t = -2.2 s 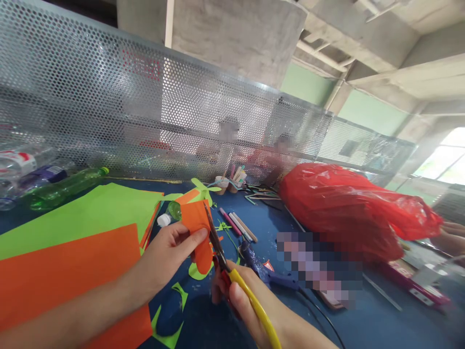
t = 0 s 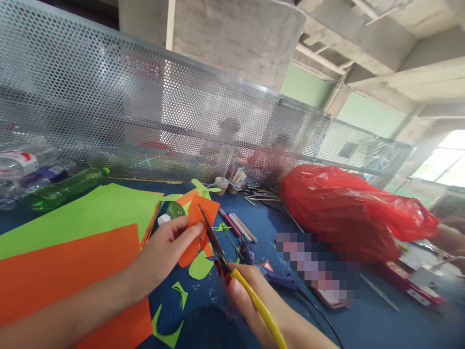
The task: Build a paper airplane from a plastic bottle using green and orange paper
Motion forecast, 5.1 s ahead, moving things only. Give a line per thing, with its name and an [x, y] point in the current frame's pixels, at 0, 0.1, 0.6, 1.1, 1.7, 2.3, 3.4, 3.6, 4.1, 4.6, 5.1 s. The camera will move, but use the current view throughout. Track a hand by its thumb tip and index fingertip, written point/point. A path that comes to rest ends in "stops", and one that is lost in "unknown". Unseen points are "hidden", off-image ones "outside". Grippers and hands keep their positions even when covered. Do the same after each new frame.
orange paper cutout: [198, 225] [197, 225] [197, 225] [198, 226] [198, 228] [202, 236] [209, 238] stops
left hand: [208, 222]/[203, 241] [207, 222]/[203, 239] [206, 222]/[202, 241] [202, 215]/[202, 222] [202, 216]/[200, 225] [205, 224]/[210, 224] [211, 231]/[211, 238] [212, 230]/[211, 240] [212, 230]/[209, 241] [213, 229]/[207, 242] [208, 229]/[209, 238]
right hand: [231, 279]/[222, 297] [230, 280]/[222, 300] [231, 282]/[222, 298] [233, 280]/[223, 301] [230, 281]/[225, 302] [233, 280]/[221, 295] [232, 265]/[230, 301] [232, 265]/[232, 300] [230, 265]/[232, 299] [231, 264]/[231, 297] [230, 265]/[228, 294]

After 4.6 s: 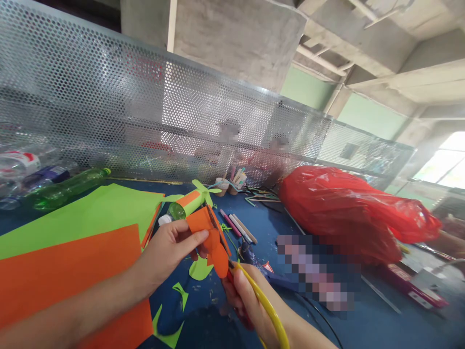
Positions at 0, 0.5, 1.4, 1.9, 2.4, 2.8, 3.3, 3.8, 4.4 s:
orange paper cutout: [211, 238] [210, 238] [207, 237] [197, 235] [194, 232] [201, 243] [201, 244] [202, 245] [195, 233]
left hand: [213, 230]/[208, 243] [209, 229]/[210, 239] [206, 224]/[206, 242] [202, 218]/[201, 232] [204, 217]/[206, 229] [212, 229]/[214, 242] [213, 232]/[215, 242] [213, 233]/[215, 242] [206, 223]/[203, 225]
right hand: [231, 264]/[231, 298] [231, 265]/[229, 295] [234, 260]/[230, 291] [233, 261]/[231, 290] [232, 269]/[223, 290] [234, 266]/[222, 287] [233, 261]/[229, 292] [236, 259]/[231, 288] [229, 257]/[231, 285]

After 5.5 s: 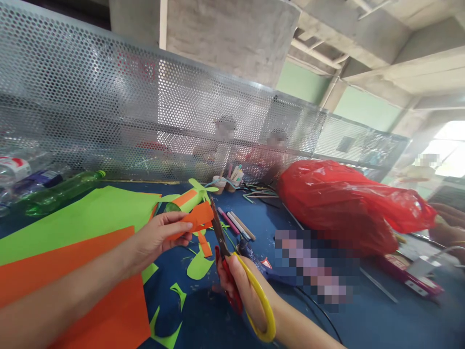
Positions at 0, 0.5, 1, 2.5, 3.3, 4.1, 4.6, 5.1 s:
orange paper cutout: [195, 221] [195, 215] [194, 220] [193, 222] [189, 220] [182, 203] [174, 215] [177, 218]
left hand: [195, 226]/[193, 222] [194, 217]/[194, 211] [200, 223]/[197, 227] [196, 222]/[192, 226] [193, 221]/[188, 226] [188, 211]/[186, 204] [192, 215]/[193, 217] [196, 220]/[193, 231]
right hand: [226, 252]/[225, 284] [226, 249]/[221, 282] [226, 256]/[219, 285] [223, 257]/[227, 285] [221, 259]/[227, 284] [219, 256]/[226, 285] [218, 265]/[218, 294] [223, 268]/[210, 296]

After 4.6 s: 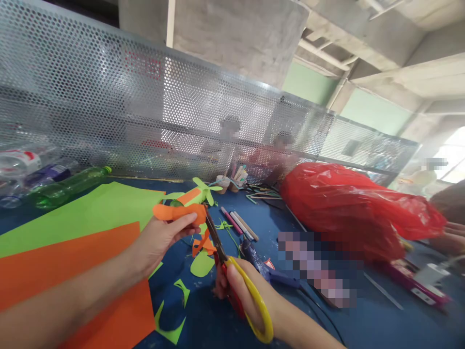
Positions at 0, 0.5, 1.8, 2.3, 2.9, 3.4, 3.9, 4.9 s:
left hand: [198, 213]/[198, 215] [203, 218]/[199, 228] [202, 221]/[199, 231] [204, 220]/[200, 230] [204, 222]/[202, 232] [204, 222]/[200, 235] [204, 222]/[199, 237] [201, 225]/[198, 235]
right hand: [224, 263]/[222, 292] [229, 266]/[214, 293] [227, 266]/[230, 294] [231, 272]/[218, 292] [229, 269]/[220, 291] [230, 267]/[223, 292] [229, 266]/[230, 292] [223, 265]/[231, 293]

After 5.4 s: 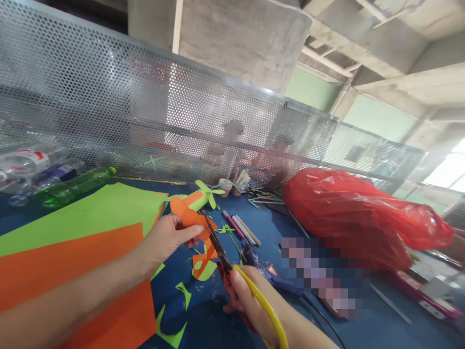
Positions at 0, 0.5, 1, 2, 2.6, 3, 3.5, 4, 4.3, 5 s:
orange paper cutout: [190, 216] [190, 212] [192, 211] [194, 208] [194, 206] [206, 223] stops
left hand: [206, 226]/[202, 235] [206, 222]/[203, 227] [204, 221]/[203, 226] [204, 216]/[200, 225] [202, 214]/[200, 228] [210, 227]/[207, 245] stops
right hand: [229, 266]/[235, 297] [228, 264]/[232, 293] [228, 266]/[233, 295] [227, 266]/[233, 296] [229, 273]/[229, 301] [238, 286]/[220, 296] [237, 280]/[224, 300] [236, 281]/[225, 300] [237, 279]/[229, 297] [233, 278]/[225, 295]

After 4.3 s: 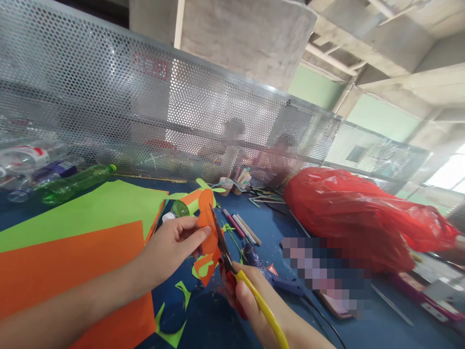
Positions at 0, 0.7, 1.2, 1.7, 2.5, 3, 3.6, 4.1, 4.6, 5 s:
orange paper cutout: [207, 223] [207, 223] [207, 223] [205, 221] [206, 229] [207, 229] [205, 227] [194, 218] [166, 198] [184, 215]
scissors with yellow and red handles: [232, 271] [233, 272] [233, 271] [231, 270] [233, 268] [233, 268] [233, 268] [231, 261] [206, 286] [214, 275]
left hand: [211, 228]/[207, 245] [211, 228]/[207, 245] [211, 228]/[209, 241] [211, 227]/[204, 238] [219, 232]/[218, 233] [218, 233]/[218, 235] [214, 229]/[212, 236] [203, 223]/[202, 219] [177, 196]/[174, 201] [190, 211]/[189, 212]
right hand: [238, 280]/[229, 298] [234, 278]/[226, 295] [233, 280]/[229, 299] [236, 278]/[227, 299] [237, 270]/[232, 302] [237, 264]/[233, 299] [232, 263]/[229, 298] [229, 252]/[231, 293] [210, 315]/[222, 311] [216, 289]/[224, 286]

